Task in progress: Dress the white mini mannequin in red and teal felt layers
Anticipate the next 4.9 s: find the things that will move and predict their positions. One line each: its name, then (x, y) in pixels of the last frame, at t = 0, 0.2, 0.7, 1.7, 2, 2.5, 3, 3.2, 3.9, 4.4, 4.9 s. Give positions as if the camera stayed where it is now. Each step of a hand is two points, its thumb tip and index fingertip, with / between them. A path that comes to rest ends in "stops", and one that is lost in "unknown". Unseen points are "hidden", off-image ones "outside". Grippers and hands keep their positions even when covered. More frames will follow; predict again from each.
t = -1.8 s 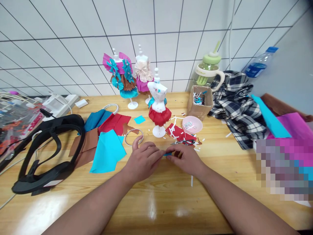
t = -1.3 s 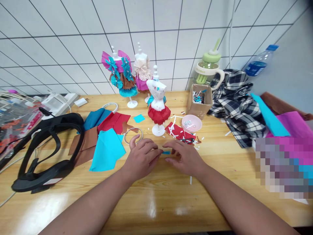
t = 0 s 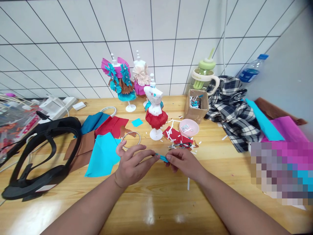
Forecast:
pleated teal and brown felt piece: (163, 158) (163, 158) (163, 158) (161, 162) stops
thin white tape roll: (131, 140) (131, 140) (131, 140) (131, 140) (131, 141) (132, 139) (147, 152) (156, 156) stops
small brown felt scrap: (129, 133) (129, 133) (129, 133) (129, 133) (129, 133) (135, 131) (134, 138) stops
left hand: (152, 156)/(160, 158) (154, 157)/(160, 158) (154, 157)/(158, 158) (138, 141)/(140, 137) (135, 145)/(134, 146) (138, 142)/(138, 141) (158, 159)/(159, 142) (164, 167)/(162, 143) (163, 168)/(166, 165) (163, 166)/(168, 158) (160, 162)/(159, 168)
right hand: (165, 155)/(166, 162) (167, 157)/(167, 161) (167, 156)/(167, 161) (168, 160)/(165, 153) (169, 157)/(165, 151) (165, 162)/(162, 146) (170, 162)/(164, 153) (168, 162)/(164, 155) (165, 163)/(166, 159) (164, 162)/(167, 159) (169, 158)/(169, 161)

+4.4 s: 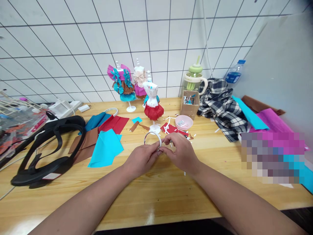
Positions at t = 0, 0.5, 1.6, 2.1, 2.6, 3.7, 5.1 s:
thin white tape roll: (153, 141) (153, 140) (132, 129) (129, 135) stops
left hand: (160, 152)/(165, 146) (157, 148)/(157, 155) (137, 133)/(137, 137) (161, 151)/(158, 153) (160, 150)/(157, 157) (159, 150)/(159, 153) (154, 147)/(158, 149)
right hand: (161, 147)/(163, 144) (165, 143)/(165, 147) (166, 141)/(168, 145) (164, 146)/(165, 149) (164, 147)/(164, 150) (162, 147)/(160, 148) (160, 149)/(156, 148)

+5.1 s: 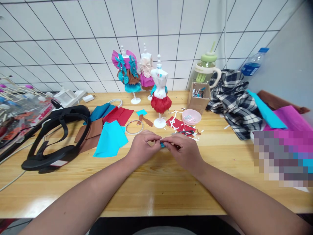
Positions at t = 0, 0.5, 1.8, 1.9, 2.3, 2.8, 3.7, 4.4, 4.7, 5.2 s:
left hand: (160, 141)/(164, 143) (163, 142)/(165, 145) (161, 142)/(164, 146) (161, 144)/(164, 146) (161, 144)/(164, 147) (162, 142)/(166, 143) (163, 141)/(166, 143) (167, 148)/(167, 131) (162, 146)/(161, 143) (163, 144)/(162, 145)
right hand: (167, 143)/(162, 142) (167, 142)/(165, 143) (167, 143)/(166, 143) (167, 144)/(166, 144) (167, 143)/(165, 143) (173, 136)/(172, 137) (167, 141)/(164, 139) (173, 135)/(169, 134) (167, 144)/(168, 124) (168, 144)/(168, 127)

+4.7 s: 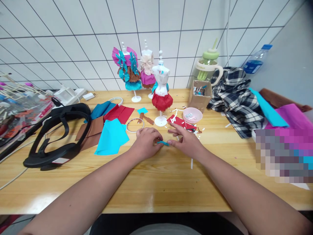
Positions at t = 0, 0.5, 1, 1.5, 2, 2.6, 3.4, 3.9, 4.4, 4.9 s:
left hand: (163, 144)/(162, 141) (164, 141)/(163, 143) (164, 141)/(163, 142) (168, 143)/(167, 142) (166, 140)/(165, 143) (166, 140)/(164, 143) (163, 140)/(165, 138) (165, 141)/(165, 143) (164, 141)/(162, 142) (133, 132)/(133, 130)
right hand: (168, 142)/(169, 122) (170, 142)/(169, 125) (169, 141)/(168, 126) (170, 141)/(168, 125) (169, 142)/(166, 132) (171, 140)/(167, 137) (170, 135)/(169, 130) (171, 139)/(169, 138) (171, 141)/(169, 135) (175, 141)/(170, 137)

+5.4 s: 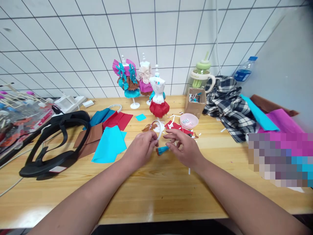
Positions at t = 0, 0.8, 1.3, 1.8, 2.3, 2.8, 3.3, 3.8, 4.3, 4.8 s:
thin white tape roll: (156, 130) (158, 136) (157, 140) (148, 132) (140, 132) stops
left hand: (156, 141)/(156, 143) (162, 147)/(162, 148) (159, 149)/(159, 152) (147, 134)/(149, 141) (156, 137)/(158, 138) (165, 149)/(166, 151) (164, 145)/(168, 147) (165, 146)/(165, 149) (160, 145)/(161, 150) (160, 145)/(164, 148)
right hand: (167, 144)/(165, 132) (167, 145)/(168, 136) (168, 143)/(168, 145) (169, 147)/(170, 150) (168, 143)/(169, 144) (167, 147)/(167, 147) (168, 143)/(166, 142) (168, 146)/(166, 147) (165, 147)/(160, 146) (165, 147)/(161, 145)

